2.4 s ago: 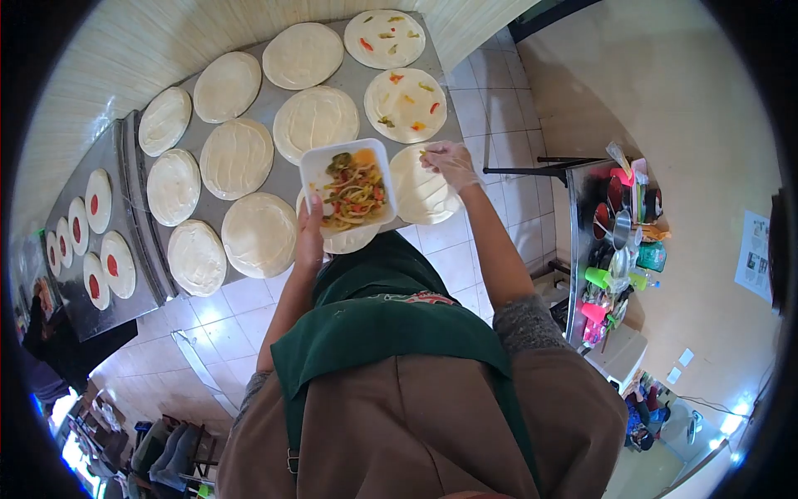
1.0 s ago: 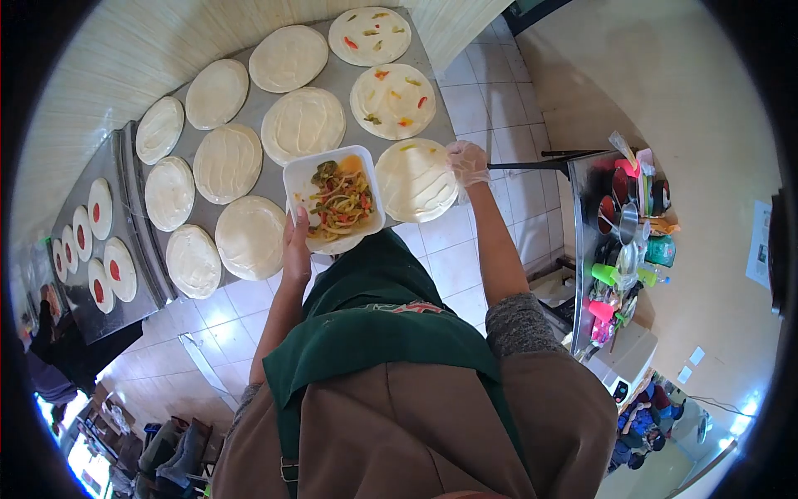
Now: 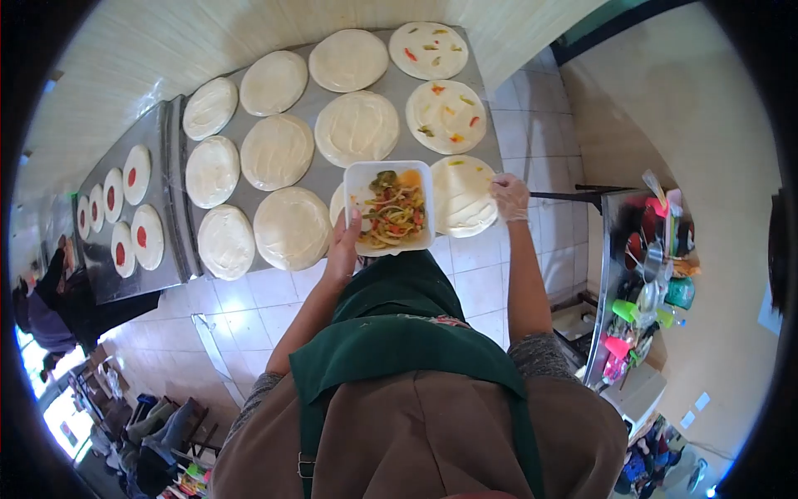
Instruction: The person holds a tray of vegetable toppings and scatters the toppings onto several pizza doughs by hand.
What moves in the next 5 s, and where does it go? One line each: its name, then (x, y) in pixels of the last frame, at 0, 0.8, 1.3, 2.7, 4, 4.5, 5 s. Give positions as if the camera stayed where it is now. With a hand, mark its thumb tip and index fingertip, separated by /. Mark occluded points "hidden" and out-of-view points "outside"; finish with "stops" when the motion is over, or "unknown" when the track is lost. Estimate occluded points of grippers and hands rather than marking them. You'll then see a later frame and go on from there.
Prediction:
white tray of vegetable toppings: (389, 206) (404, 218) (382, 222) (385, 228) (385, 224) (380, 220) (388, 222)
left hand: (354, 211)/(364, 200) (369, 220)/(383, 214) (349, 227)/(359, 218) (355, 230)/(369, 228) (350, 228)/(361, 220) (348, 225)/(355, 217) (356, 226)/(364, 220)
right hand: (494, 182)/(493, 181) (423, 194)/(421, 182) (463, 173)/(462, 168) (397, 218)/(394, 210) (466, 190)/(467, 188) (475, 175)/(476, 173) (461, 190)/(462, 187)

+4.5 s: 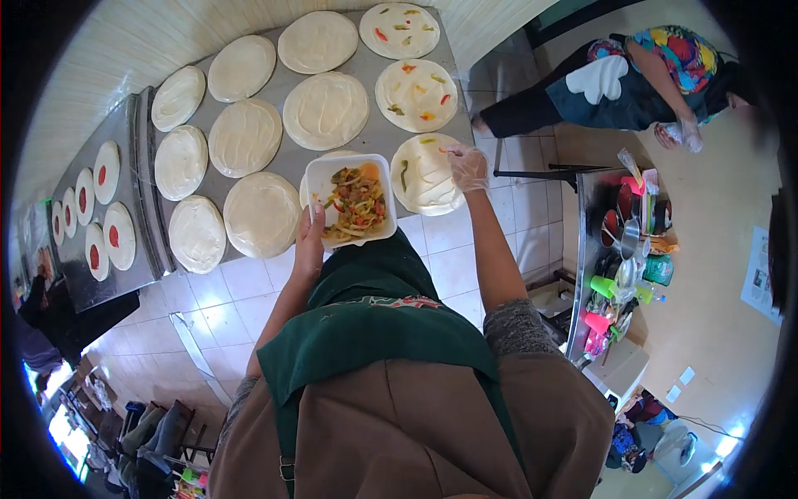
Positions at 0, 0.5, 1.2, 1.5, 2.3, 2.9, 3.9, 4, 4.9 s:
white tray of vegetable toppings: (350, 198) (359, 201) (367, 212) (369, 216) (349, 209) (340, 215) (352, 215) (353, 214) (345, 215)
left hand: (317, 205)/(325, 197) (325, 206)/(334, 200) (331, 215)/(341, 207) (334, 217)/(346, 209) (313, 217)/(322, 207) (306, 222)/(318, 212) (318, 223)/(326, 212) (319, 221)/(326, 211) (311, 224)/(318, 211)
right hand: (447, 152)/(448, 150) (433, 166)/(434, 163) (393, 205)/(381, 199) (385, 212)/(380, 201) (438, 195)/(436, 187) (441, 194)/(440, 190) (462, 190)/(466, 186) (458, 185)/(458, 182) (443, 173)/(443, 168)

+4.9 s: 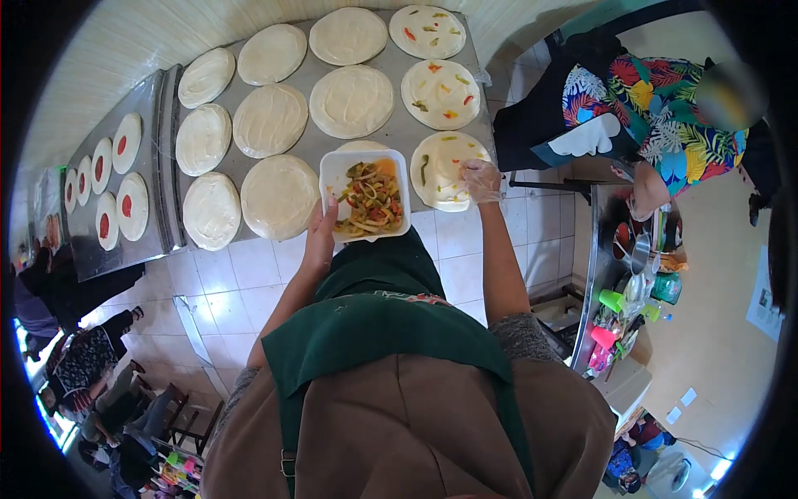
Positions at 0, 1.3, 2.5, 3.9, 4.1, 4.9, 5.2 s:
white tray of vegetable toppings: (365, 195) (368, 191) (277, 186) (336, 183) (349, 169) (338, 152) (304, 132)
left hand: (331, 199)/(339, 190) (336, 198)/(345, 194) (244, 205)/(255, 199) (286, 189)/(310, 176) (295, 184)/(320, 167) (294, 166)/(316, 156) (264, 145)/(286, 141)
right hand: (462, 169)/(463, 165) (359, 204)/(365, 199) (459, 94)/(458, 96) (404, 160)/(400, 151) (391, 177)/(381, 158) (348, 161)/(351, 152) (335, 85)/(338, 87)

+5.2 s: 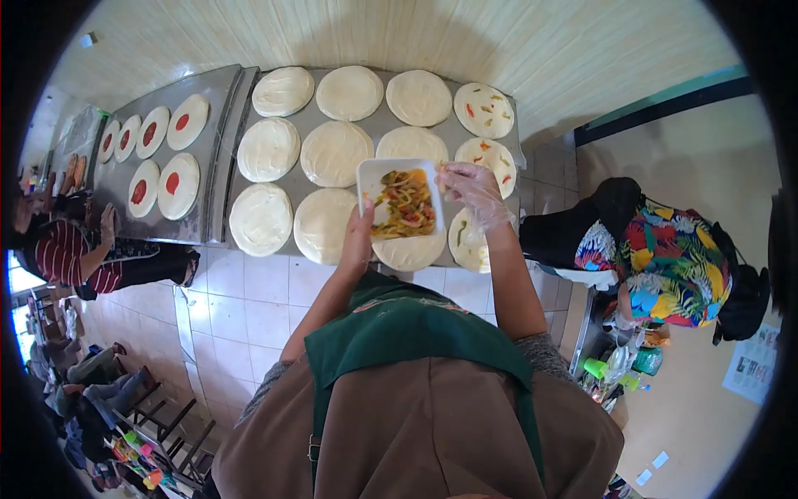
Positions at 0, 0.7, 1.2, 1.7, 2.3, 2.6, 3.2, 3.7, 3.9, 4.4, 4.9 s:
white tray of vegetable toppings: (400, 200) (350, 167) (359, 170) (343, 179) (351, 171) (363, 171) (368, 168) (367, 166) (366, 168) (351, 169) (345, 169)
left hand: (367, 201)/(379, 199) (324, 173)/(332, 173) (338, 172)/(345, 172) (320, 183)/(327, 184) (328, 176)/(336, 178) (344, 174)/(348, 176) (347, 171)/(351, 170) (347, 168)/(353, 168) (345, 171)/(351, 172) (328, 174)/(335, 175) (323, 175)/(331, 175)
right hand: (442, 174)/(440, 173) (426, 137)/(426, 137) (373, 165)/(374, 162) (407, 160)/(409, 158) (374, 151)/(374, 149) (359, 159)/(358, 152) (371, 157)/(371, 155) (374, 157)/(374, 159) (374, 154)/(376, 150) (399, 128)/(402, 135) (410, 131)/(412, 134)

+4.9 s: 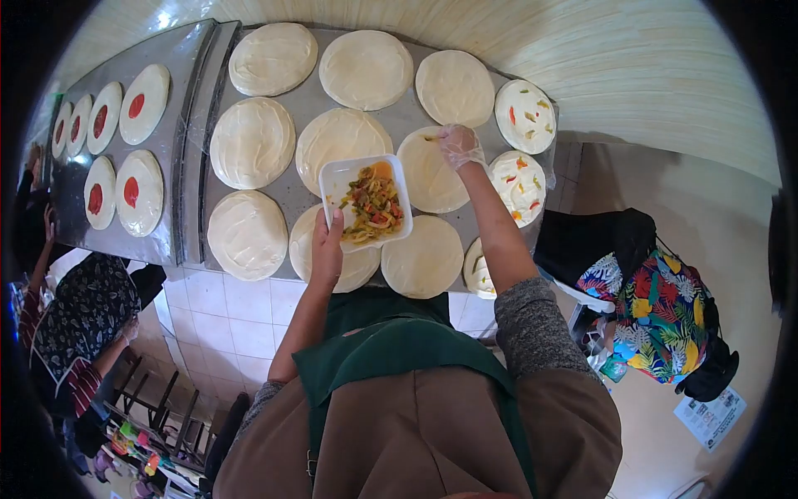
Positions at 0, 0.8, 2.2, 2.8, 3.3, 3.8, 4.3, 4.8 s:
white tray of vegetable toppings: (365, 201) (351, 206) (375, 213) (352, 216) (352, 224) (361, 222) stops
left hand: (336, 211)/(343, 204) (320, 220)/(327, 210) (346, 223)/(352, 216) (323, 228)/(329, 217) (324, 237)/(330, 225) (333, 234)/(336, 222) (339, 234)/(340, 217) (340, 235)/(339, 218)
right hand: (441, 134)/(442, 136) (427, 165)/(423, 157) (449, 169)/(445, 163) (439, 186)/(437, 186) (441, 192)/(442, 189) (444, 195)/(451, 184) (457, 192)/(461, 186) (477, 191)/(473, 184)

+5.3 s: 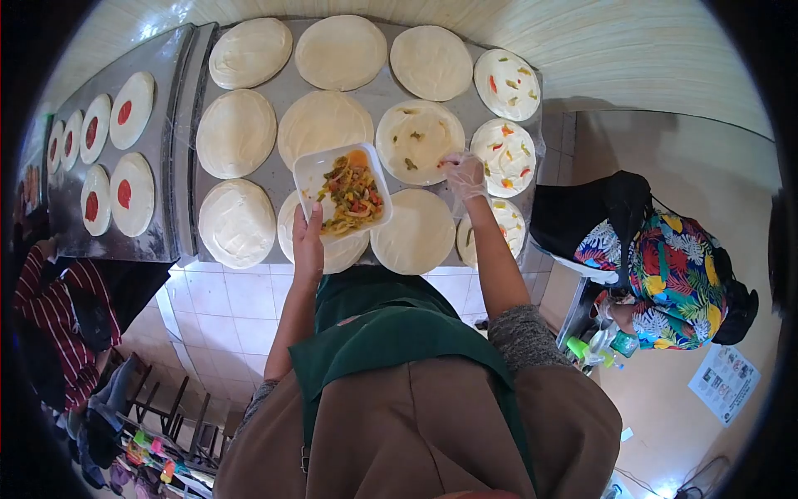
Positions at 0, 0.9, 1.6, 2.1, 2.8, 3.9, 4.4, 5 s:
white tray of vegetable toppings: (343, 191) (365, 186) (366, 190) (356, 188) (386, 185) hidden (365, 185) (366, 179)
left hand: (314, 204)/(319, 194) (341, 198)/(345, 193) (340, 202)/(344, 196) (328, 198)/(334, 192) (356, 196)/(365, 196) unknown
right hand: (445, 163)/(445, 159) (399, 189)/(393, 179) (431, 177)/(427, 171) (434, 158)/(437, 154) (368, 214)/(371, 207) (434, 148)/(437, 146) (436, 146)/(431, 140) (385, 184)/(381, 171)

